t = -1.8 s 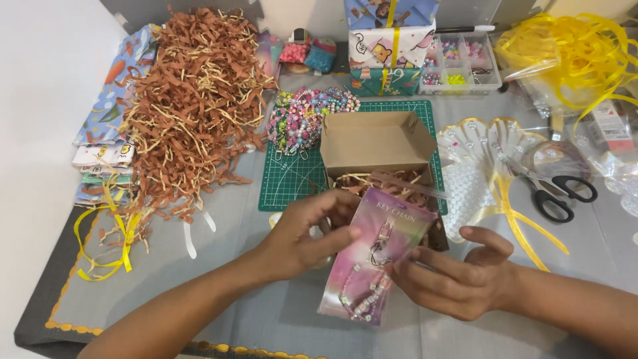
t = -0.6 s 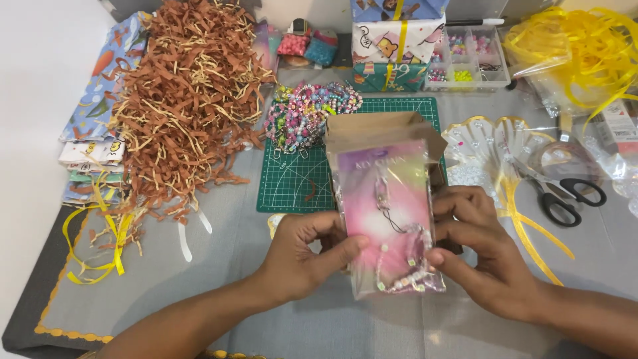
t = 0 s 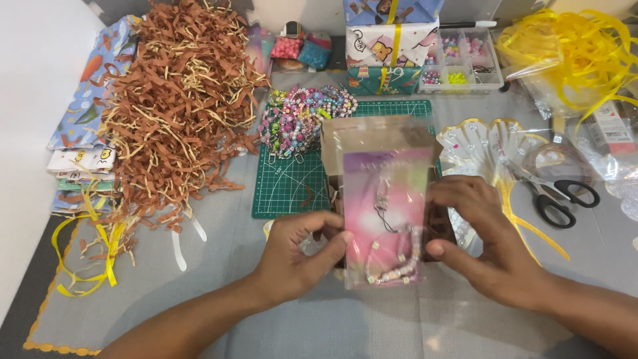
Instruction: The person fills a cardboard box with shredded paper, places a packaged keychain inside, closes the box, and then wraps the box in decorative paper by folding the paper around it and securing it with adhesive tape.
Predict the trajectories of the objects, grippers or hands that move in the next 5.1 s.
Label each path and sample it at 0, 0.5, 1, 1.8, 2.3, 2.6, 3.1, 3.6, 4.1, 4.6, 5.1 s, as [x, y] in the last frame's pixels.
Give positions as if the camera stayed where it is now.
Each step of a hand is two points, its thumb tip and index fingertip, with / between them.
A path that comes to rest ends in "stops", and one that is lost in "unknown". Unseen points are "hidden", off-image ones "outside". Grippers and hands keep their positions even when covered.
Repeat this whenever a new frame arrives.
pink packaged keychain: [385, 215] [398, 275] [399, 266] [384, 287] [389, 290] [402, 334] [406, 206] [391, 207] [388, 213] stops
left hand: [350, 236]/[348, 241] [364, 265]/[358, 268] [366, 271]/[367, 261] [372, 264]/[371, 267] [372, 275]/[375, 263] [390, 321]/[392, 308] [337, 214]/[341, 201] [337, 209]/[318, 175] [343, 214]/[331, 180] [326, 207]/[340, 188] [326, 199]/[327, 182]
right hand: [432, 245]/[422, 203] [448, 241]/[445, 205] [449, 244]/[438, 230] [441, 268]/[418, 251] [419, 272]/[409, 265] [414, 340]/[400, 321] [443, 210]/[446, 191] [438, 207]/[446, 190] [429, 213]/[449, 169] [432, 210]/[428, 206] [449, 175]/[454, 143]

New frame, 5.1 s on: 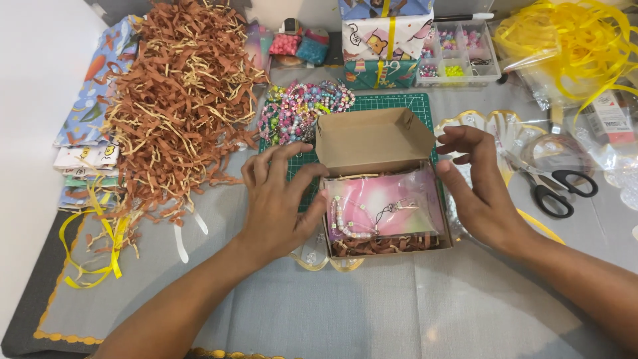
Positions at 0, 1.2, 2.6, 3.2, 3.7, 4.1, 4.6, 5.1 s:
pink packaged keychain: [382, 206] [374, 217] [373, 206] stops
brown cardboard box: [382, 182] [374, 180] [370, 175] [372, 175] [379, 184] [378, 192] stops
left hand: [323, 190]/[323, 174] [316, 181]/[292, 130] [304, 165]/[309, 157] [297, 170]/[310, 172] [296, 164]/[306, 150] [315, 169]/[318, 147] [316, 182]/[320, 148] [304, 175]/[319, 150]
right hand: [444, 166]/[448, 134] [438, 173]/[426, 151] [429, 166]/[426, 161] [439, 165]/[428, 163] [438, 154]/[435, 151] [420, 167]/[426, 153] [427, 188]/[441, 161] [436, 193]/[450, 186]

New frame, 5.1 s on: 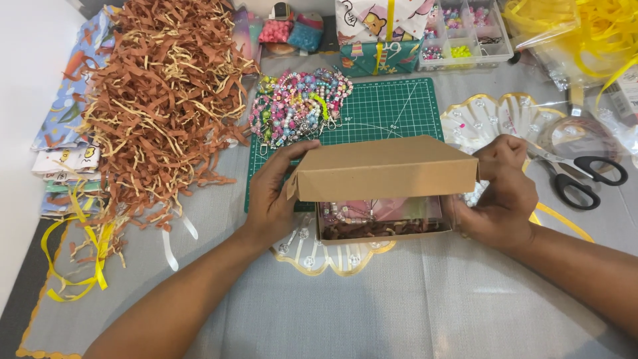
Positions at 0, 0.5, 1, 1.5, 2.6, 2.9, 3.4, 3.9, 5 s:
brown cardboard box: [384, 187] [387, 188] [388, 190] [385, 190] [377, 147] [377, 147] [377, 146] [382, 148] [426, 133]
left hand: [297, 173]/[314, 144] [306, 179]/[315, 147] [319, 207]/[319, 152] [323, 233]/[326, 162] [338, 200]/[308, 145] [339, 202]/[321, 169] [325, 188]/[319, 169] [327, 184]/[335, 155] [323, 186]/[323, 155]
right hand: [447, 187]/[463, 179] [454, 198]/[454, 194] [466, 198]/[460, 202] [447, 213]/[491, 218] [416, 189]/[414, 146] [413, 190]/[415, 149] [410, 190]/[404, 154] [405, 206]/[414, 135] [479, 143]/[495, 104]

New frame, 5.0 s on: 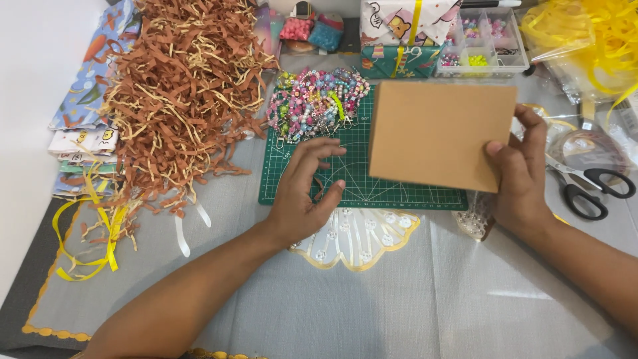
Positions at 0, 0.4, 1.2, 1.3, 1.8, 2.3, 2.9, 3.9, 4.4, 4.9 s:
brown cardboard box: [442, 137] [444, 107] [418, 104] stops
blue aircraft-print wrapping paper with white back: [92, 68] [92, 68] [92, 68] [84, 69] [96, 63] [28, 49] [37, 107] [370, 195] [370, 213] [364, 214]
left hand: [341, 181]/[344, 151] [344, 186]/[353, 184] [87, 89]/[97, 91] [66, 111]/[78, 110] [95, 127]/[91, 108] outside outside [276, 172]/[278, 146] [261, 186]/[272, 139] [270, 176]/[259, 177]
right hand: [494, 149]/[511, 112] [501, 116]/[483, 109] [448, 158]/[459, 115] [448, 160]/[455, 110] [445, 161]/[454, 109] [444, 165]/[455, 108] [441, 173]/[486, 106] [465, 159]/[454, 160] [447, 161]/[483, 141] [461, 165]/[470, 166]

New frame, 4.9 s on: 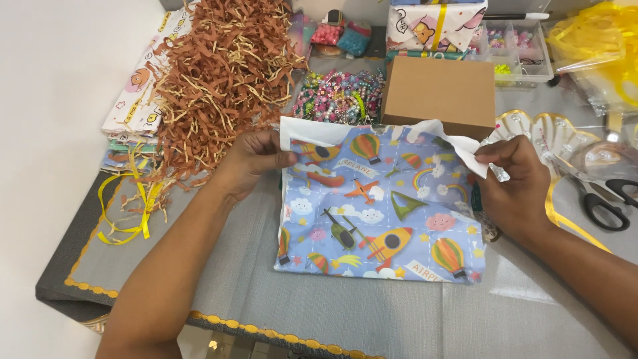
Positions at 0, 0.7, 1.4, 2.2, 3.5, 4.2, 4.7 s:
brown cardboard box: [440, 98] [440, 98] [440, 98] [437, 99] [539, 70] [357, 179] [349, 184]
blue aircraft-print wrapping paper with white back: [381, 201] [354, 166] [314, 204] [352, 219] [356, 204] [344, 190] [344, 195]
left hand: [295, 160]/[285, 160] [255, 117]/[257, 108] [187, 90]/[186, 90] [242, 105]/[240, 109] [274, 103]/[263, 83] [286, 322]/[291, 255] [330, 340]/[348, 317]
right hand: [480, 163]/[488, 163] [476, 183]/[486, 197] outside/[441, 349] [459, 156]/[465, 79] [544, 144]/[599, 37] [389, 231]/[380, 160] [382, 234]/[372, 163]

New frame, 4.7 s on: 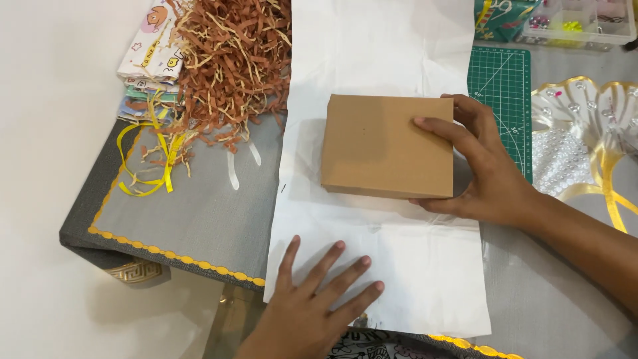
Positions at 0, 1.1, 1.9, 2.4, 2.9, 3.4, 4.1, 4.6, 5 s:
brown cardboard box: [389, 148] [419, 157] stops
blue aircraft-print wrapping paper with white back: [379, 160] [405, 176] [404, 176] [404, 176] [404, 176] [405, 174] [396, 190] [398, 187] [392, 187]
left hand: [360, 306]/[380, 286] [366, 322]/[389, 314] [259, 131]/[257, 130] [278, 147]/[275, 144] [243, 127]/[253, 118] [302, 163]/[304, 165] [311, 163]/[320, 162] [301, 160]/[308, 160] [304, 167]/[301, 165]
right hand: [419, 203]/[422, 124] [456, 213]/[442, 127] [458, 213]/[441, 125] [455, 212]/[441, 124] [455, 212]/[440, 125] [460, 213]/[442, 110] [318, 178]/[328, 172] [327, 172]/[328, 172] [321, 177]/[325, 173]

